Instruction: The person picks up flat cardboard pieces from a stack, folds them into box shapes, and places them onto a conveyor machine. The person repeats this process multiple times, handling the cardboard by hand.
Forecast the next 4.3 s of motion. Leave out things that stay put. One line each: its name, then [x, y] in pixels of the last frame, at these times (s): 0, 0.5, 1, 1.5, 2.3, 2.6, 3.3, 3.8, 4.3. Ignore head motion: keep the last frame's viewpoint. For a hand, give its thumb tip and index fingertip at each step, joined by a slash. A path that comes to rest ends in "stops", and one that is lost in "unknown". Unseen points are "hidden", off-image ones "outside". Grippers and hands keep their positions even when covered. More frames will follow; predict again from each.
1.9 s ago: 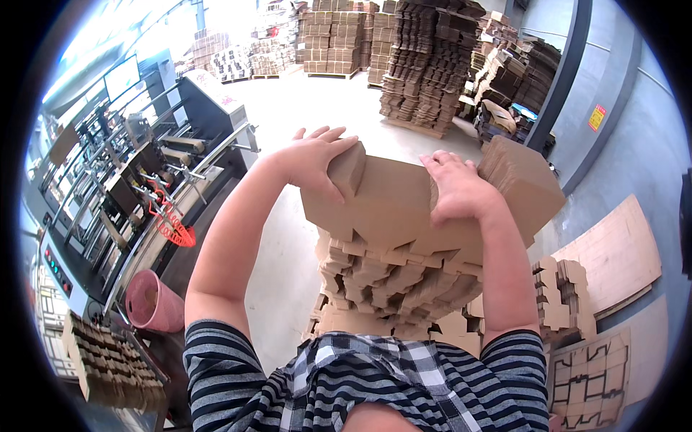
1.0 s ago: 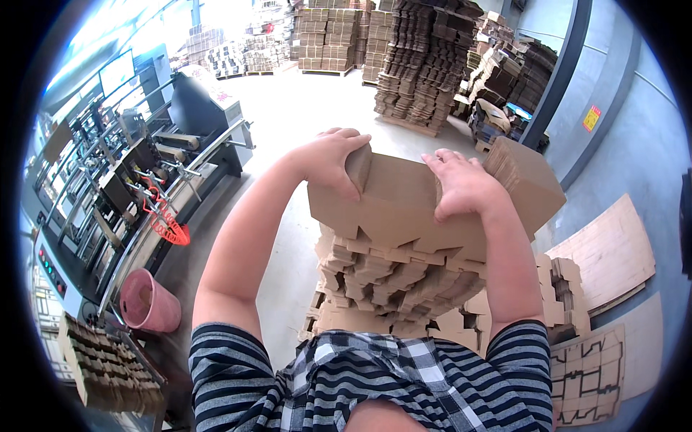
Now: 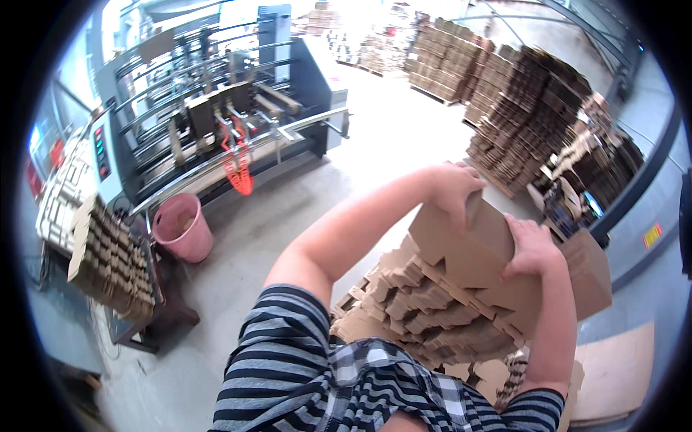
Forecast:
left hand: [454, 230]/[481, 182] [455, 232]/[482, 184] [454, 232]/[481, 185] [457, 233]/[479, 184] [439, 212]/[439, 161] [449, 217]/[444, 169] [417, 158]/[442, 165] [420, 177]/[438, 181] unknown

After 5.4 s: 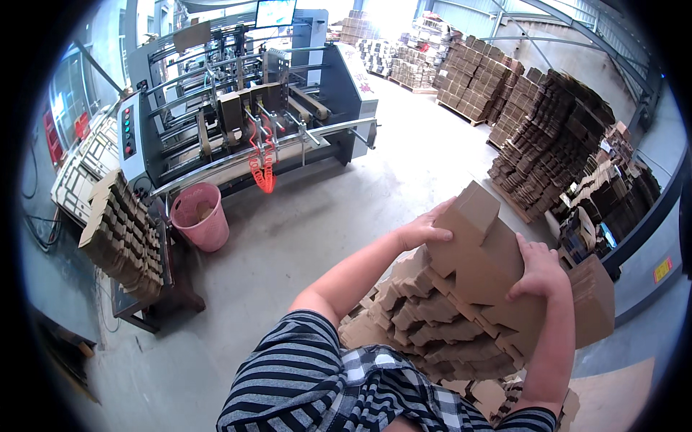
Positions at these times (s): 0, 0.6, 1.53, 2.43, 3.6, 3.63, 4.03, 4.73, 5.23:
bundle of flat brown cardboard blanks: [511, 276] [514, 274] [665, 256] [592, 271] [541, 227] [529, 220] [335, 148] [277, 99] [252, 98]
right hand: [512, 302]/[524, 234] [512, 301]/[522, 239] [640, 293]/[674, 268] [588, 350]/[607, 295] [583, 309]/[590, 271] [579, 305]/[585, 264] [461, 208]/[446, 153] [325, 112]/[316, 103] [286, 97]/[283, 96]

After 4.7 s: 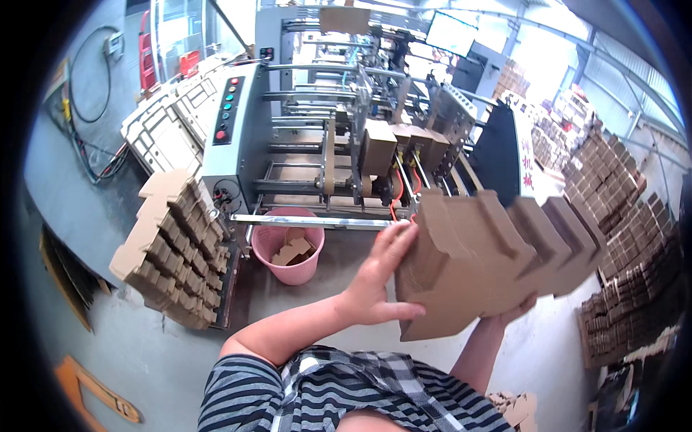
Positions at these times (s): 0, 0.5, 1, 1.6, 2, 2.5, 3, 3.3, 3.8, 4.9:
bundle of flat brown cardboard blanks: [495, 257] [433, 185] [445, 105] [422, 86] [417, 94] [417, 100] [411, 119] [405, 126] [404, 129] [403, 131]
left hand: [419, 314]/[411, 228] [371, 202]/[366, 162] [361, 142]/[363, 125] [332, 172]/[334, 159] [332, 178]/[334, 167] [333, 187]/[335, 175] [332, 193]/[335, 180] [334, 193]/[336, 180] [337, 190]/[340, 181] [338, 194]/[343, 185]
right hand: [534, 297]/[525, 264] [479, 208]/[472, 195] [485, 111]/[479, 105] [445, 76]/[444, 79] [437, 84]/[435, 89] [435, 91]/[433, 95] [425, 113]/[426, 118] [420, 118]/[422, 125] [417, 119]/[417, 137] [416, 124]/[417, 127]

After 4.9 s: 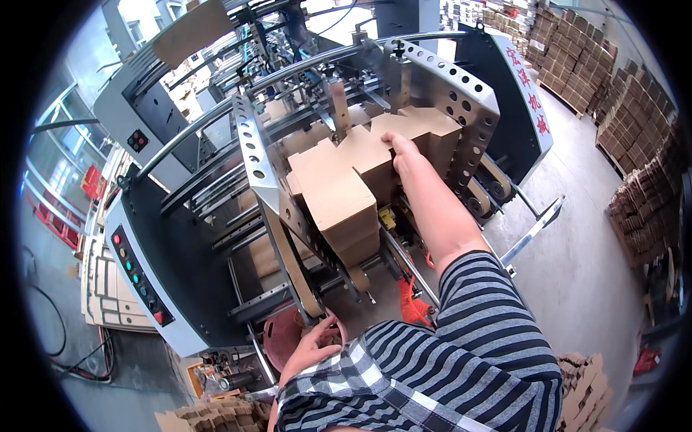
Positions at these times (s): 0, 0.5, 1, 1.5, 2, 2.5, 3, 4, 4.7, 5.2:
left hand: [340, 349]/[335, 318] [340, 347]/[335, 318] [341, 345]/[339, 315] [341, 345]/[339, 317] [341, 346]/[337, 319] [344, 345]/[339, 318] [347, 342]/[342, 313] [352, 337]/[346, 307] [340, 346]/[332, 319] [340, 346]/[333, 321]
right hand: [380, 136]/[382, 138] [390, 136]/[393, 139] [384, 140]/[386, 144] [389, 143]/[392, 151] [427, 128]/[433, 133] [429, 128]/[441, 142] [432, 127]/[443, 145] unknown

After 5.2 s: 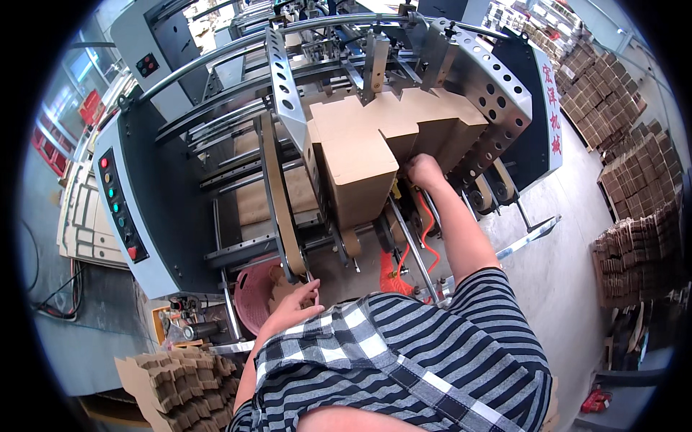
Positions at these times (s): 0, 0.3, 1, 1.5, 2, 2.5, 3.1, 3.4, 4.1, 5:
left hand: [320, 309]/[317, 282] [322, 307]/[319, 280] [322, 304]/[318, 279] [335, 301]/[326, 279] [333, 312]/[319, 297] [308, 342]/[303, 328] [297, 376]/[291, 360] [286, 381]/[282, 366] [291, 387]/[277, 369] [289, 384]/[283, 381]
right hand: [405, 168]/[409, 168] [401, 165]/[406, 166] [432, 145]/[429, 144] [434, 119]/[435, 111] [310, 308]/[282, 299] [331, 315]/[325, 306] [357, 312]/[354, 304] stops

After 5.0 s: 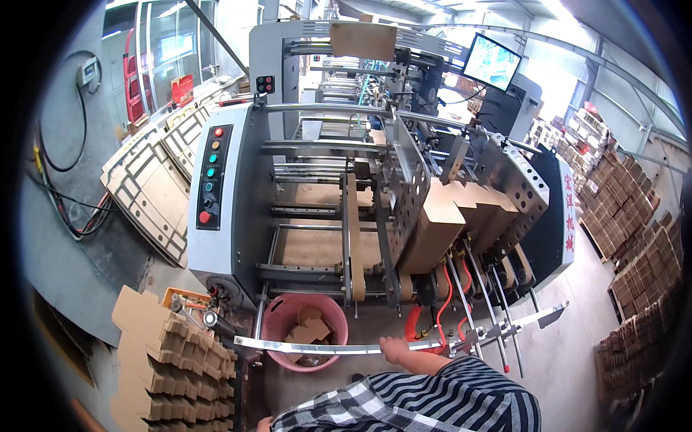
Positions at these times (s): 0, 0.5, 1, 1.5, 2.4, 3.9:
left hand: [282, 414]/[274, 410] [300, 380]/[290, 378] [315, 367]/[304, 367] [303, 392]/[294, 396] outside outside
right hand: [387, 351]/[384, 347] [375, 349]/[376, 348] [360, 357]/[357, 353] [351, 360]/[349, 357] [318, 371]/[317, 367] outside

